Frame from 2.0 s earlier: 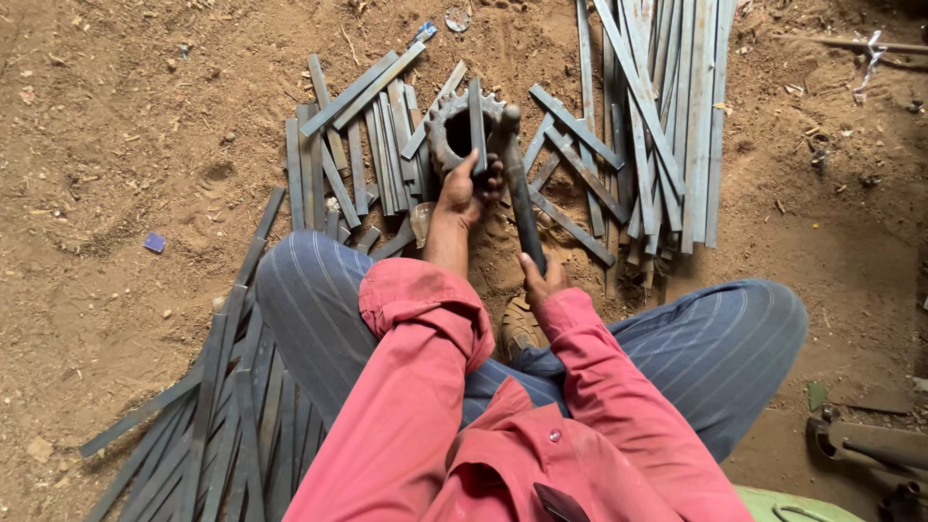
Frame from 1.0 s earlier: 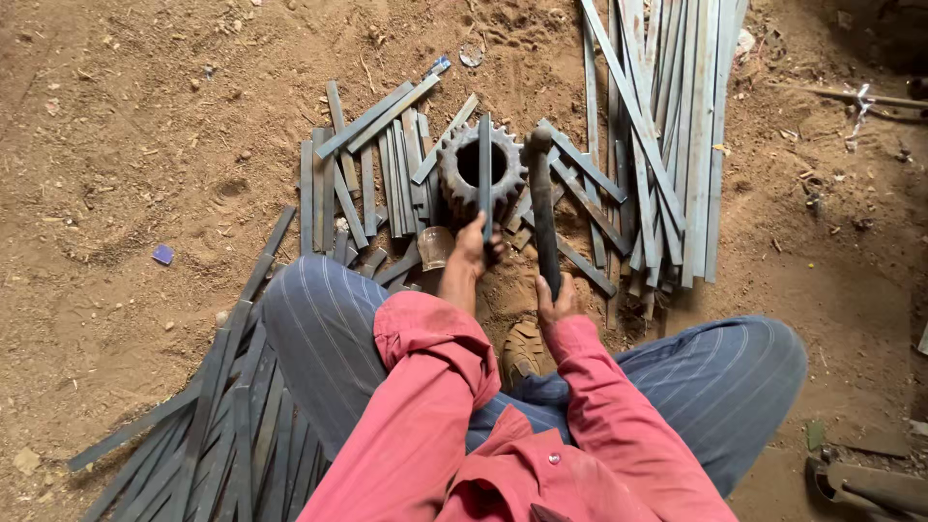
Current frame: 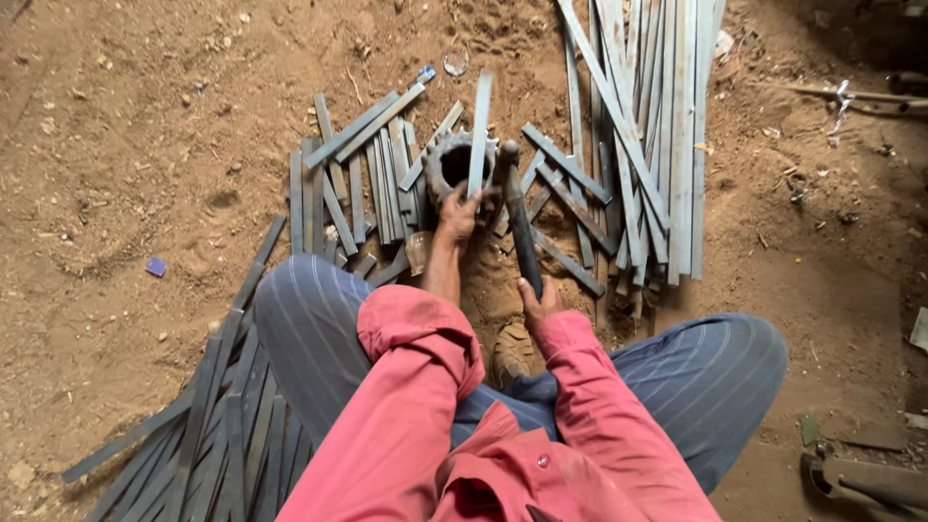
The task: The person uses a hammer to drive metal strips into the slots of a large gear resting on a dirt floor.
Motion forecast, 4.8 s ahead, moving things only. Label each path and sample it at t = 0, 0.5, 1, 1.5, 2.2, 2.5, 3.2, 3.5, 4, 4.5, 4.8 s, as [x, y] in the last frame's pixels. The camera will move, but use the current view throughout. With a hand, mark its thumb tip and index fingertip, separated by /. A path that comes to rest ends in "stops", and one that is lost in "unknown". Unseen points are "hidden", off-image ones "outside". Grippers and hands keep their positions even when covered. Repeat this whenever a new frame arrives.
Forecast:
hammer with dark handle: [519, 222] [519, 219] [517, 219] [519, 218] [519, 217] [515, 216] [515, 214] [514, 212] [518, 207] [499, 180] [507, 202]
short flat steel strip: [478, 138] [453, 128] [460, 151] [464, 147] [459, 151] [459, 37] [457, 153] [454, 149] [454, 164] [456, 170] [458, 161]
left hand: [480, 189]/[483, 182] [455, 157]/[461, 172] [456, 156]/[464, 169] [460, 148]/[471, 166] [479, 183]/[481, 183] [423, 130]/[438, 134] [455, 154]/[465, 175] [450, 148]/[462, 169] [461, 207]/[475, 226] [460, 212]/[468, 230] [460, 190]/[475, 207]
right hand: [525, 284]/[540, 284] [522, 275]/[534, 281] [520, 277]/[531, 283] [521, 275]/[531, 286] [519, 274]/[528, 284] [518, 274]/[529, 283] [514, 273]/[526, 276] [515, 272]/[529, 276] [518, 282]/[521, 282] [516, 249]/[518, 258] [516, 267]/[527, 269]

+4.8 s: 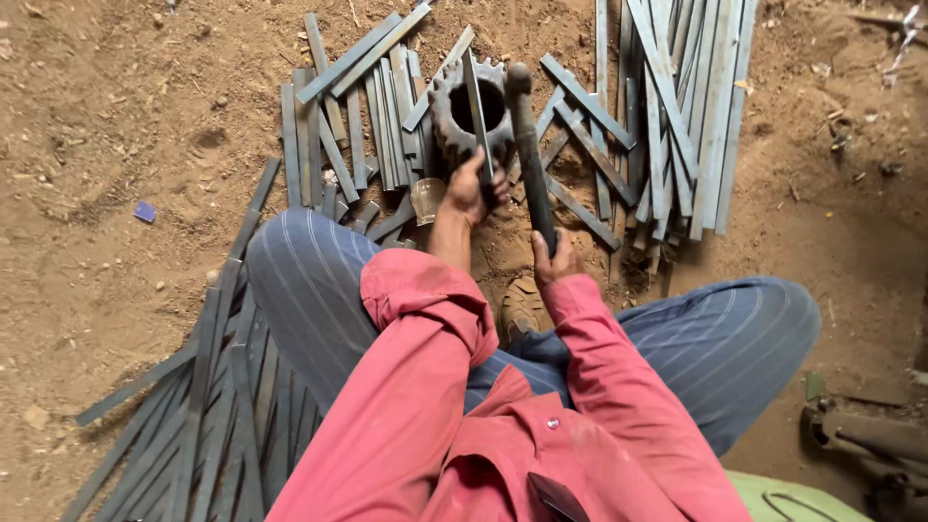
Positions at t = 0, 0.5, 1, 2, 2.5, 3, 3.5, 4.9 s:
hammer with dark handle: [531, 164] [533, 168] [535, 161] [543, 164] [546, 162] [519, 145] [551, 163] [553, 197]
short flat steel strip: [477, 116] [485, 105] [472, 107] [483, 95] [487, 99] [491, 126] [486, 110] [486, 95]
left hand: [479, 148]/[494, 167] [476, 98]/[493, 124] [470, 154]/[489, 176] [474, 100]/[492, 122] [486, 114]/[502, 133] [493, 172]/[497, 190] [504, 160]/[489, 170] [489, 119]/[476, 130]
right hand: [538, 236]/[549, 237] [540, 232]/[546, 243] [536, 243]/[540, 235] [544, 232]/[559, 232] [547, 226]/[559, 227] [531, 217]/[545, 206] [551, 230]/[561, 229] [565, 266]/[586, 247]

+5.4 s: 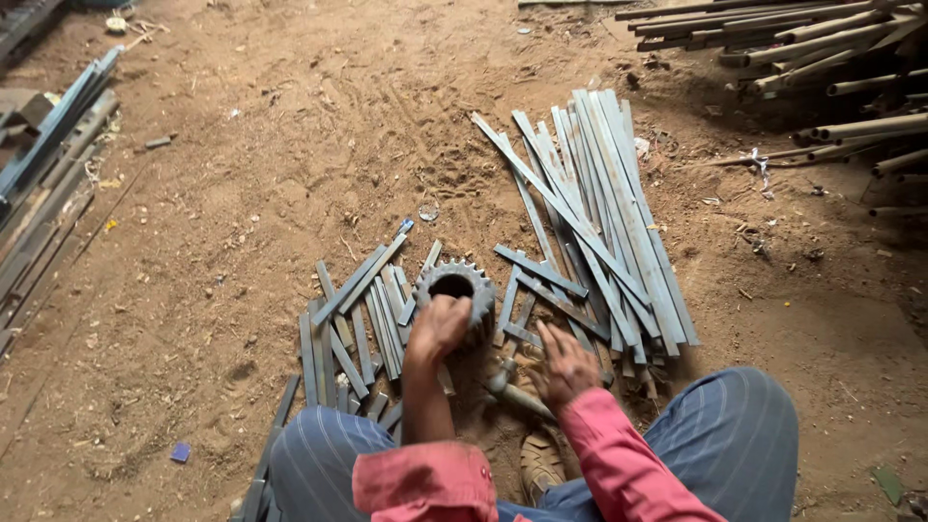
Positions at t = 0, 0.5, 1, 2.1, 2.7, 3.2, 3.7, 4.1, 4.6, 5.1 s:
hammer with dark handle: [528, 402] [528, 402] [528, 402] [493, 376] [487, 353] [436, 291] [438, 241] [449, 291] [483, 323] [479, 335]
short flat steel strip: [441, 355] [553, 314] [515, 302] [442, 278] [436, 280] [438, 286] [439, 291] [435, 293] [438, 308] [406, 210]
left hand: [462, 307]/[458, 326] [502, 326]/[486, 331] [500, 340]/[503, 344] [440, 283]/[457, 292] [442, 331]/[441, 338] [432, 341]/[435, 346] [432, 340]/[436, 346] [432, 351]/[442, 359] [457, 345]/[434, 353] [416, 285]/[436, 294]
right hand: [529, 372]/[544, 323] [537, 334]/[529, 332] [525, 396]/[529, 377] [529, 416]/[557, 406] [524, 400]/[537, 396] [490, 353]/[498, 344] [505, 323]/[516, 304] [498, 350]/[513, 346] [518, 373]/[535, 370] [508, 387]/[530, 376]

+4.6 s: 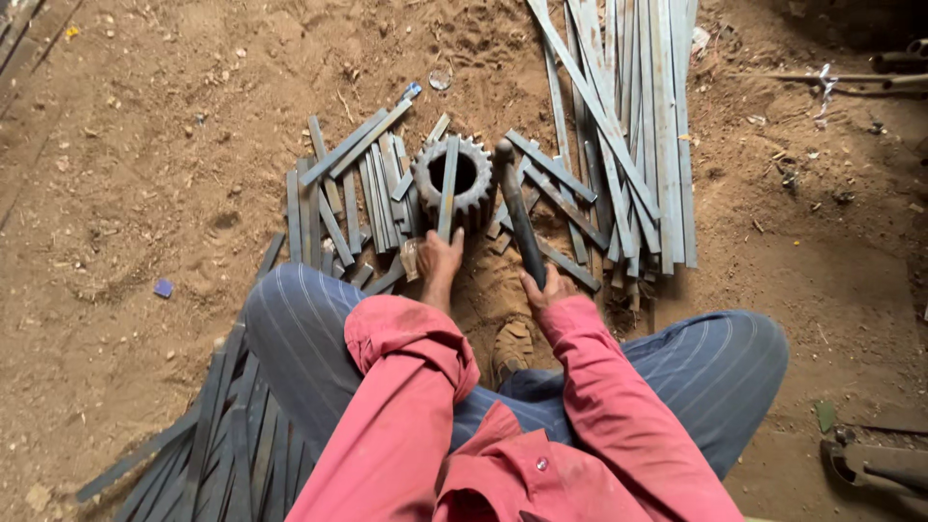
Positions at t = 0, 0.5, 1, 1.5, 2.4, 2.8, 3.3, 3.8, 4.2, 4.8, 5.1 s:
hammer with dark handle: [519, 218] [504, 224] [505, 220] [508, 218] [510, 219] [504, 218] [490, 211] [513, 226] [516, 221] [513, 221] [520, 221]
short flat steel strip: [448, 188] [437, 62] [449, 162] [456, 158] [457, 150] [449, 157] [460, 156] [455, 167] [457, 149] [468, 120] [493, 196]
left hand: [461, 231]/[436, 235] [435, 158]/[454, 173] [467, 196]/[466, 208] [456, 179]/[469, 185] [461, 162]/[470, 168] [452, 201]/[463, 210] [462, 210]/[468, 234] [458, 197]/[469, 215] [455, 153]/[468, 168] [492, 183]/[489, 177] [514, 180]/[489, 166]
right hand: [526, 272]/[542, 272] [510, 283]/[532, 275] [507, 274]/[527, 280] [509, 274]/[526, 276] [509, 275]/[520, 280] [504, 277]/[515, 283] [498, 266]/[510, 264] [511, 282]/[529, 284] [515, 277]/[535, 278] [509, 280]/[525, 284] [512, 281]/[524, 288]

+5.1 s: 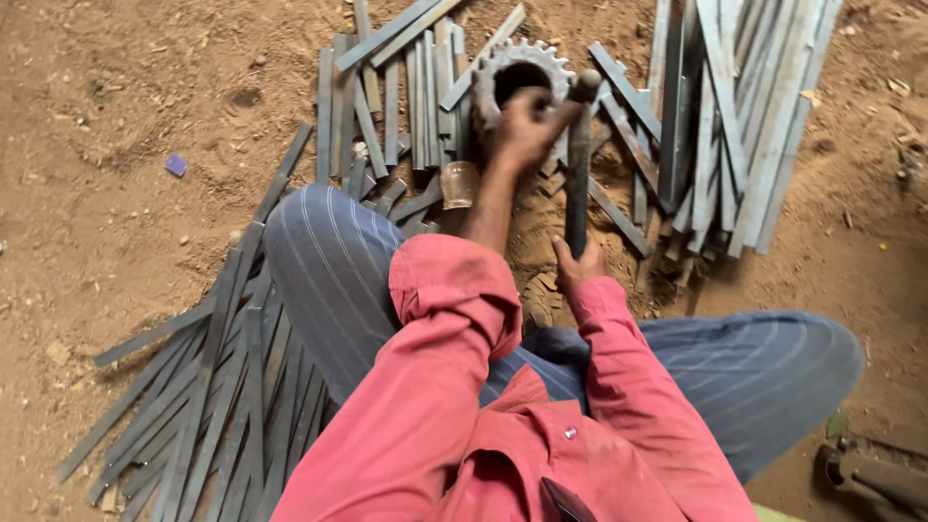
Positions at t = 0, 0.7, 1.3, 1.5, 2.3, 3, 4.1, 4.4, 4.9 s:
hammer with dark handle: [579, 171] [579, 188] [537, 199] [547, 189] [562, 184] [578, 184] [637, 96] [666, 76] [572, 165]
short flat steel strip: [555, 138] [618, 196] stops
short flat steel strip: hidden [419, 121] [436, 44] [507, 97] [512, 100] [510, 91] [518, 105] [516, 112] [511, 112]
left hand: [584, 122]/[555, 98] [424, 164]/[416, 170] [460, 124]/[467, 134] [497, 157]/[479, 165] [514, 131]/[522, 145] [509, 155]/[500, 173] [502, 158]/[494, 184] [503, 161]/[506, 190] [517, 169]/[496, 186]
right hand: [555, 237]/[565, 245] [554, 254]/[566, 262] [522, 262]/[542, 261] [533, 253]/[554, 246] [542, 249]/[560, 252] [549, 251]/[562, 248] [602, 219]/[609, 214] [601, 188]/[621, 182] [568, 233]/[587, 235]

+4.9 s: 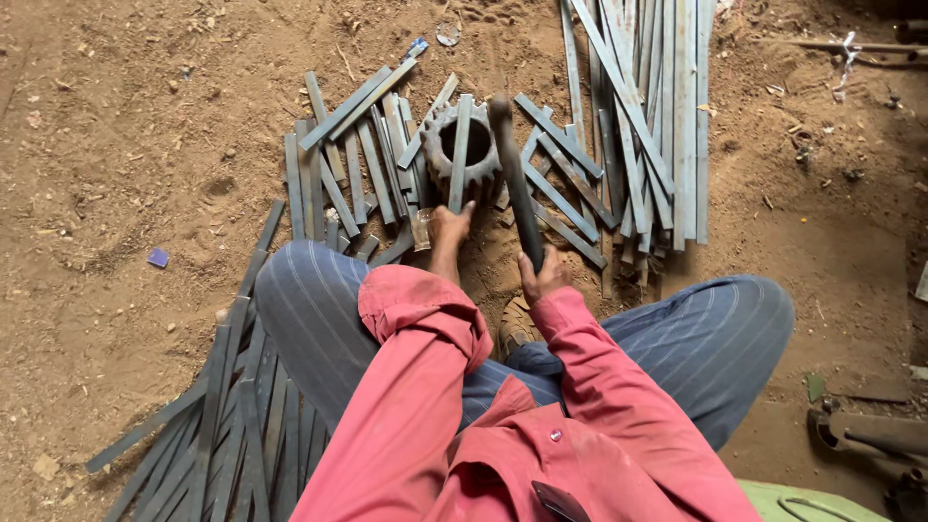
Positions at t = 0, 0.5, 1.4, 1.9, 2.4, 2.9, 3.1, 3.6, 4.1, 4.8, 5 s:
hammer with dark handle: [516, 188] [517, 191] [598, 193] [601, 101] [507, 172] [516, 222] [520, 219] [518, 220] [529, 217] [546, 197] [503, 206]
short flat steel strip: [460, 154] [469, 128] [460, 140] [463, 141] [475, 153] [472, 158] [472, 146] [462, 138] [474, 129] [468, 143] [469, 138]
left hand: [473, 202]/[457, 221] [457, 130]/[490, 163] [460, 185]/[462, 215] [467, 185]/[472, 216] [468, 197]/[473, 229] [481, 178]/[467, 182] [479, 163]/[475, 178] [470, 159]/[480, 165] [474, 132]/[494, 153] [466, 194]/[470, 212] [470, 192]/[474, 211]
right hand: [524, 248]/[542, 248] [522, 252]/[549, 243] [544, 276]/[549, 253] [580, 226]/[569, 230] [520, 237]/[521, 245] [524, 272]/[530, 284] [525, 272]/[527, 285] [526, 272]/[527, 283] [543, 261]/[525, 277] [526, 289]/[528, 284] [515, 275]/[525, 270]

